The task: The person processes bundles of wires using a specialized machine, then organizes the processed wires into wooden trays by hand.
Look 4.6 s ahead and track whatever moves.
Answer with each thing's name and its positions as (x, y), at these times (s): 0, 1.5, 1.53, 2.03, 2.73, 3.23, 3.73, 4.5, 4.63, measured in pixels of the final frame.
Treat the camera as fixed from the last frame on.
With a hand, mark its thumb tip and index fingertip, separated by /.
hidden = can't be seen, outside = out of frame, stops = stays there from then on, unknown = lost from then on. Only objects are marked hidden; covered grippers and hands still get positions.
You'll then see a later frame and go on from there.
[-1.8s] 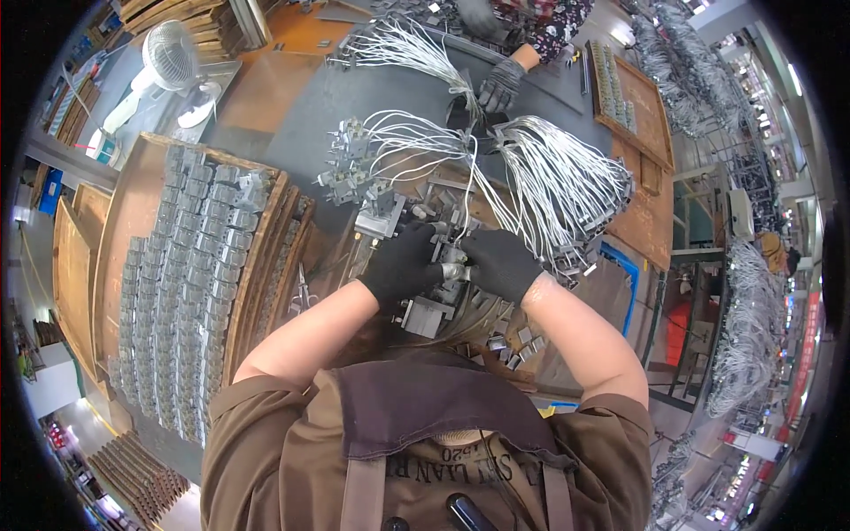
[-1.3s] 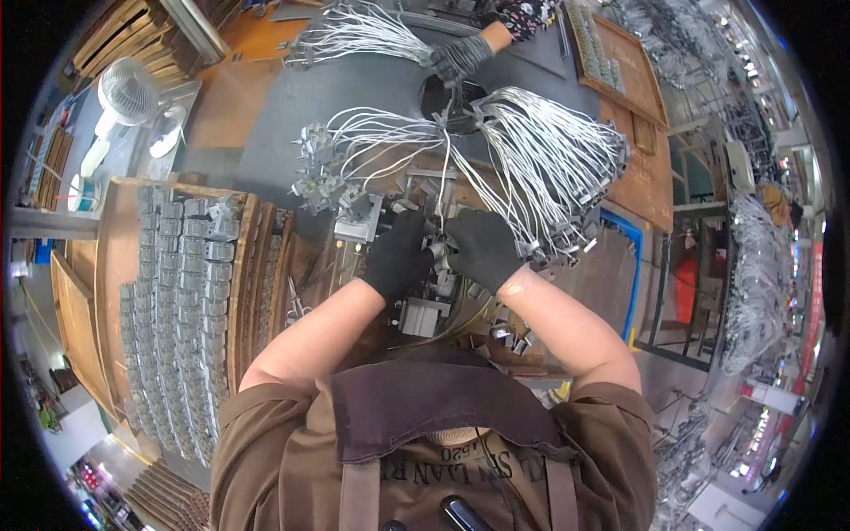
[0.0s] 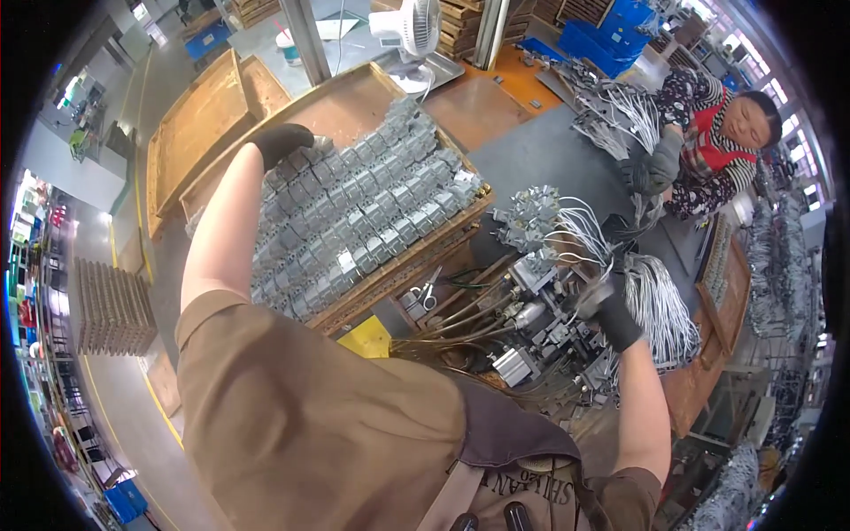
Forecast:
gray metal housing: (303, 157) (567, 319) (568, 318) (566, 325) (566, 317) (565, 315) (562, 330) (556, 328) (555, 328)
white wire with metal end: hidden (617, 289) (617, 289) (617, 289) (617, 289) (617, 289) (597, 301) stops
left hand: (311, 142)/(313, 145) (562, 325)/(575, 300) (561, 327)/(573, 301) (554, 335)/(567, 308) (556, 332)/(565, 307) (558, 316)/(562, 303) (563, 331)/(562, 319) (555, 332)/(560, 308) (556, 329)/(556, 309)
right hand: (583, 295)/(577, 299) (583, 327)/(583, 299) (582, 330)/(582, 299) (574, 337)/(576, 293) (575, 333)/(578, 287) (579, 320)/(572, 285) (567, 345)/(570, 323) (562, 339)/(573, 325) (563, 346)/(577, 333)

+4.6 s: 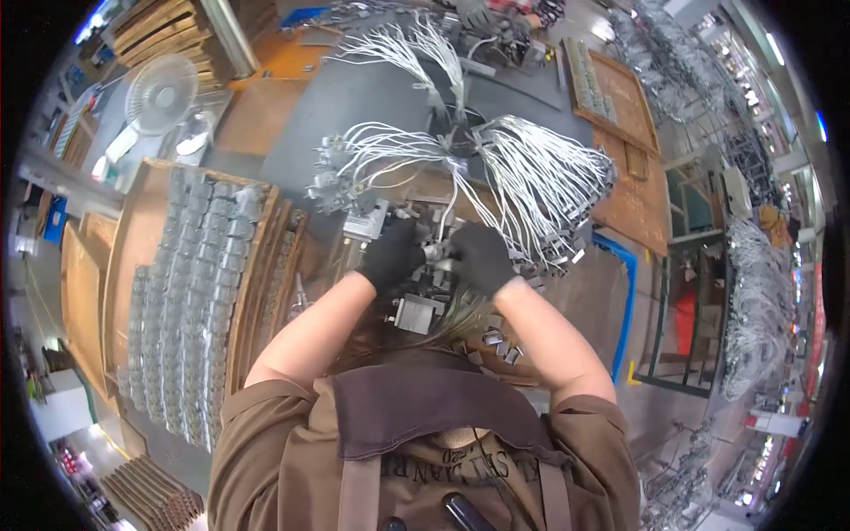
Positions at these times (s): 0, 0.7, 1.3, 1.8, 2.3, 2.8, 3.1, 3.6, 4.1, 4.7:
gray metal housing: hidden hidden (141, 270) (337, 206) (419, 197) (412, 226) (419, 233) (419, 220) (429, 237) (429, 246)
white wire with metal end: hidden hidden hidden (474, 209) (451, 173) (451, 173) (451, 173) (451, 173) (439, 194) (449, 198)
left hand: (434, 253)/(424, 233) (141, 236)/(132, 223) (141, 265)/(146, 260) (358, 210)/(364, 190) (431, 208)/(431, 198) (414, 249)/(413, 213) (426, 251)/(420, 216) (423, 237)/(418, 206) (426, 239)/(423, 237) (433, 259)/(426, 239)
right hand: (455, 261)/(460, 240) (519, 223)/(515, 203) (419, 180)/(439, 170) (453, 279)/(462, 257) (508, 261)/(495, 256) (452, 225)/(426, 196) (442, 242)/(419, 202) (432, 220)/(402, 192) (439, 256)/(437, 225) (445, 257)/(437, 247)

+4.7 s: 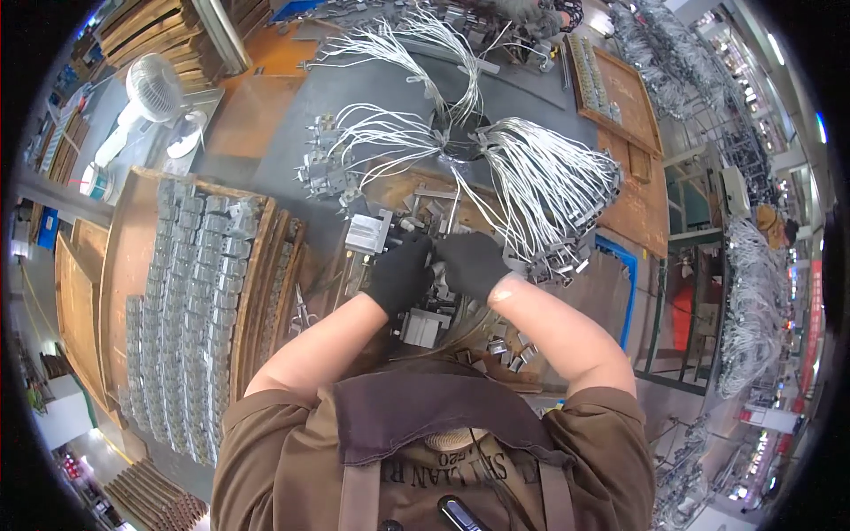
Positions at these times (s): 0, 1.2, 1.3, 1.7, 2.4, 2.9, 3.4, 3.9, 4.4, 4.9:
gray metal housing: hidden hidden hidden (181, 185) (405, 220) (426, 202) (424, 251) stops
white wire with metal end: hidden hidden hidden hidden (469, 212) (453, 181) stops
left hand: (438, 269)/(430, 249) (182, 165)/(174, 156) (162, 173)/(158, 172) (175, 192)/(178, 178) (407, 221)/(403, 210) (417, 205)/(425, 199) (426, 267)/(422, 228) (427, 270)/(422, 232) (431, 264)/(427, 225) (432, 267)/(424, 231)
right hand: (450, 267)/(441, 257) (519, 206)/(514, 191) (452, 191)/(446, 175) (475, 104)/(472, 105) (465, 287)/(459, 264) (507, 284)/(493, 267) (451, 249)/(429, 218) (447, 254)/(417, 220) (446, 255)/(417, 210) (447, 257)/(420, 217)

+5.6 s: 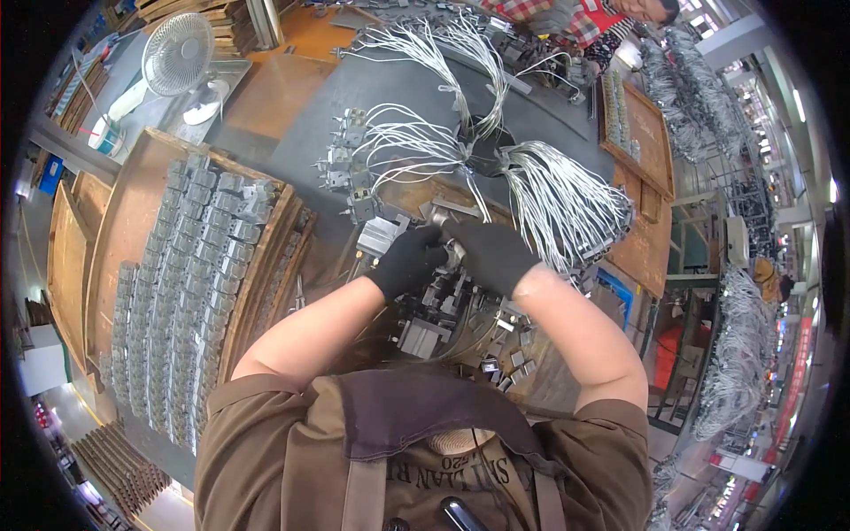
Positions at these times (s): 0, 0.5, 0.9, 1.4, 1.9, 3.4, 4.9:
gray metal housing: (452, 252) (457, 281) (444, 271) (450, 278) (451, 275) hidden hidden
white wire with metal end: (478, 200) (480, 234) (474, 228) (471, 228) (472, 234) hidden hidden
left hand: (437, 258)/(441, 244) (457, 291)/(457, 263) (442, 283)/(442, 257) (446, 278)/(437, 253) (450, 312)/(446, 296) (494, 266)/(493, 249) (525, 236)/(503, 235)
right hand: (464, 250)/(447, 221) (468, 294)/(465, 273) (458, 287)/(456, 273) (464, 275)/(474, 268) (505, 241)/(516, 218) (524, 248)/(506, 219) (516, 272)/(508, 247)

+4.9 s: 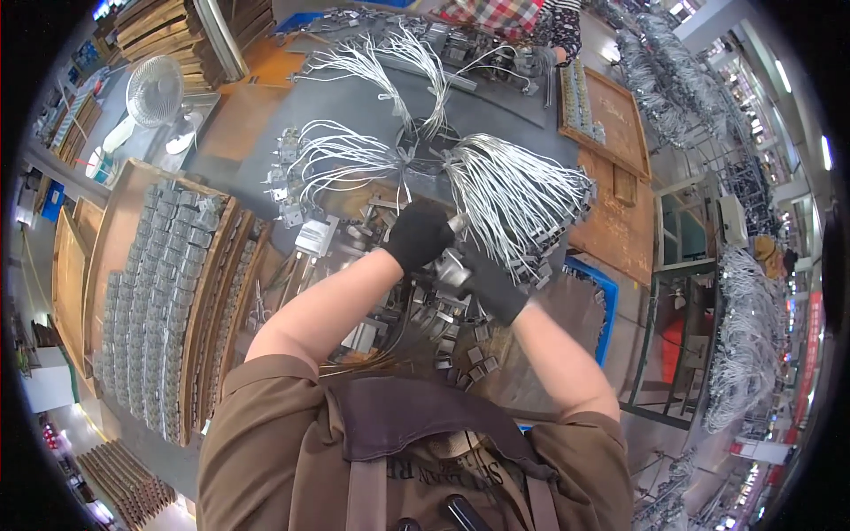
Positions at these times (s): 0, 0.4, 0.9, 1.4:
left hand: (461, 225)/(442, 228) (391, 257)/(388, 239) (146, 187)/(144, 187) (158, 178)/(161, 174)
right hand: (448, 260)/(446, 239) (480, 258)/(488, 231) (537, 188)/(518, 184) (395, 282)/(399, 273)

